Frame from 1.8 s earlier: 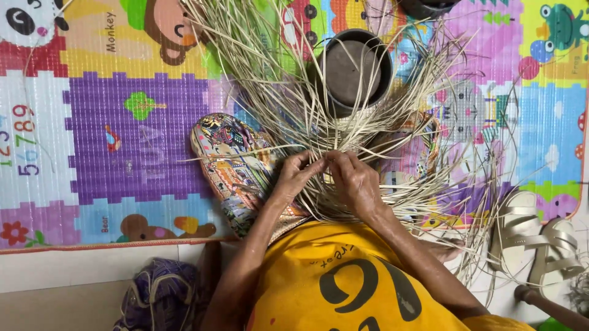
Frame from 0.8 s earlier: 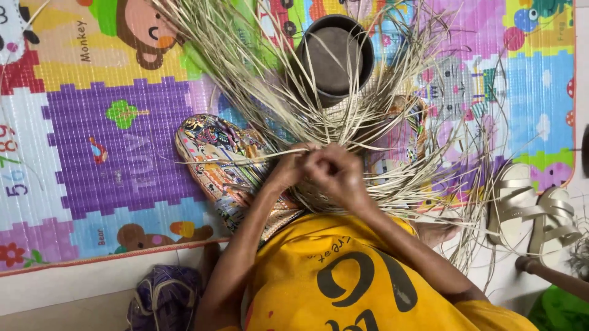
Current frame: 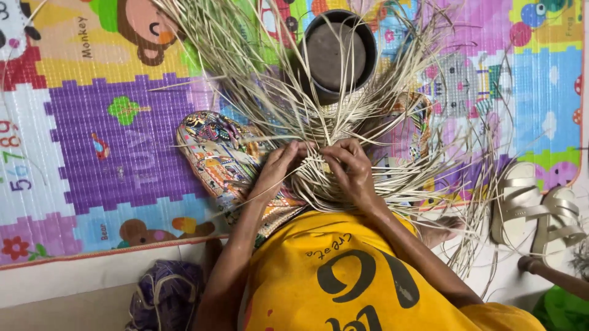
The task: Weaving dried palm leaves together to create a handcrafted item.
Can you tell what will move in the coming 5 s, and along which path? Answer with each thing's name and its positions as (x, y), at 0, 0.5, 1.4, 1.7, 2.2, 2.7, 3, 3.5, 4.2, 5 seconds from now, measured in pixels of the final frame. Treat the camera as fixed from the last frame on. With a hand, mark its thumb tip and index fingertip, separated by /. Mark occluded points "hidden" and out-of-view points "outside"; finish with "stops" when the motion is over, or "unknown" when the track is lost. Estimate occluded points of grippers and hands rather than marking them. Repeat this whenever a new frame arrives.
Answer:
left hand: (295, 139)/(310, 142) (301, 172)/(297, 168) (292, 147)/(295, 152) (294, 149)/(298, 153) (299, 151)/(304, 154) (295, 153)/(303, 153) (301, 153)/(304, 156) (305, 155)/(309, 156) (311, 151)/(311, 147) (308, 155)/(309, 156)
right hand: (326, 157)/(323, 150) (316, 154)/(324, 140) (324, 146)/(323, 148) (323, 173)/(327, 166) (311, 180)/(311, 175) (303, 149)/(302, 144) (309, 162)/(309, 160) (312, 158)/(311, 157) (308, 146)/(314, 138) (319, 164)/(312, 155)

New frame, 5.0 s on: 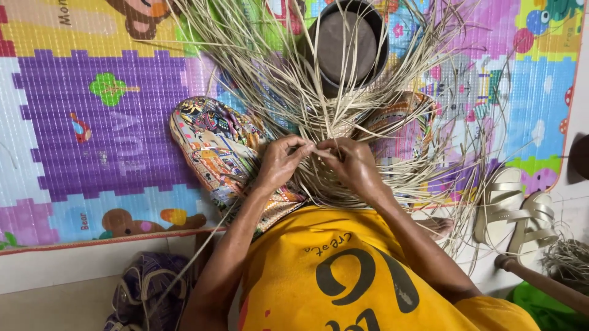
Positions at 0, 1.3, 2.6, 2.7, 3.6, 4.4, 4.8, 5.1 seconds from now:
right hand: (321, 159)/(315, 149) (342, 137)/(348, 133) (315, 142)/(318, 136) (315, 143)/(317, 137) (311, 146)/(318, 144) (318, 158)/(319, 158) (315, 148)/(319, 147) (331, 125)/(332, 124)

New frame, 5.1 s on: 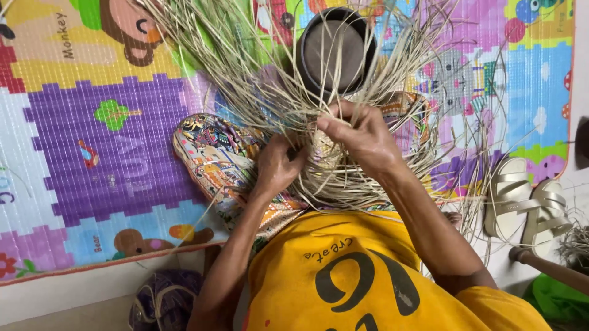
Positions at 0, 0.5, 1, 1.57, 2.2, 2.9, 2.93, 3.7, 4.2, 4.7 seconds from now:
left hand: (308, 150)/(303, 153) (301, 154)/(303, 150) (301, 148)/(297, 148) (299, 149)/(295, 156) (292, 143)/(289, 148) (309, 150)/(302, 148) (308, 154)/(299, 151) (292, 144)/(281, 153) (299, 145)/(295, 149) (305, 145)/(294, 143)
right hand: (321, 129)/(323, 127) (307, 145)/(307, 138) (312, 146)/(312, 140) (313, 139)/(310, 135) (309, 152)/(310, 159) (307, 139)/(312, 141) (309, 138)/(314, 136) (304, 164)/(312, 160) (550, 137)/(556, 133) (287, 164)/(310, 148)

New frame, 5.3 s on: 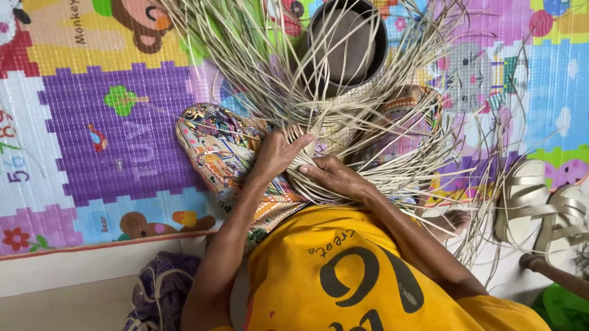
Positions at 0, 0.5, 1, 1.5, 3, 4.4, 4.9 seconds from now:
partly woven palm-leaf basket with loose strands: (327, 129) (324, 131) (324, 131) (320, 130) (330, 135) (318, 128) (309, 128)
left hand: (272, 108)/(268, 110) (195, 110)/(198, 129) (295, 145)/(291, 145) (295, 142)/(289, 140) (304, 145)/(307, 147) (287, 144)/(294, 141) (274, 142)/(271, 137)
right hand: (306, 161)/(318, 170) (309, 158)/(323, 176) (301, 164)/(316, 180) (304, 165)/(319, 180) (346, 166)/(333, 147) (285, 153)/(290, 142) (298, 169)/(296, 130)

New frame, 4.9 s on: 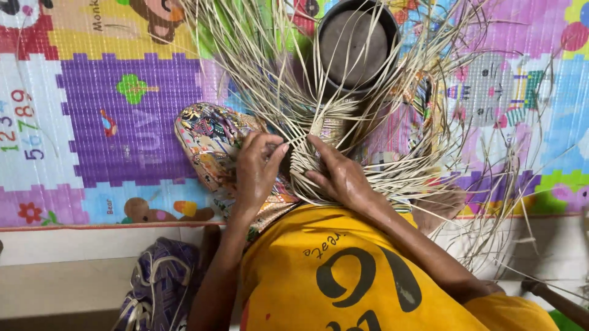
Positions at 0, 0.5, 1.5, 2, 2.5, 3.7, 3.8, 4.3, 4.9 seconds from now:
partly woven palm-leaf basket with loose strands: (320, 132) (317, 141) (318, 135) (319, 137) (323, 137) (327, 149) (329, 147) (323, 136) (324, 132)
left hand: (284, 145)/(282, 140) (282, 157)/(285, 152) (289, 158)/(293, 157) (301, 156)/(304, 157) (302, 160)/(302, 157) (304, 160)/(303, 156) (302, 158)/(302, 154) (301, 147)/(305, 149) (308, 149)/(307, 152)
right hand: (307, 173)/(307, 134) (323, 183)/(314, 167) (289, 151)/(288, 149) (313, 156)/(314, 147) (327, 174)/(335, 174) (295, 155)/(302, 143) (297, 158)/(305, 151) (322, 143)/(325, 146) (315, 157)/(325, 156)

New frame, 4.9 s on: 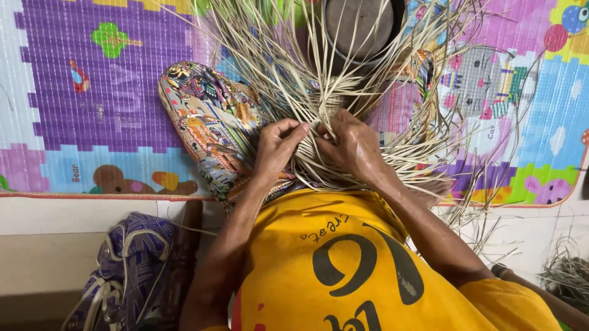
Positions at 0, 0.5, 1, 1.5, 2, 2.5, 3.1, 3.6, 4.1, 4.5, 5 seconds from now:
partly woven palm-leaf basket with loose strands: (326, 110) (330, 114) (326, 112) (328, 116) (329, 118) (327, 113) (337, 109) (336, 111) (336, 114) stops
left hand: (308, 128)/(307, 131) (309, 132)/(309, 131) (303, 125)/(301, 129) (311, 135)/(312, 142) (314, 134)/(308, 138) (309, 132)/(304, 136) (315, 128)/(310, 142) (315, 134)/(312, 144) (318, 135)/(316, 144) (320, 134)/(318, 128) (314, 138)/(300, 149)
right hand: (314, 137)/(324, 136) (301, 116)/(303, 123) (318, 131)/(322, 124) (320, 153)/(325, 151) (310, 126)/(313, 129) (308, 133)/(315, 123) (341, 123)/(336, 115) (329, 149)/(332, 146) (325, 151)/(333, 160) (305, 128)/(315, 124) (308, 119)/(326, 123)

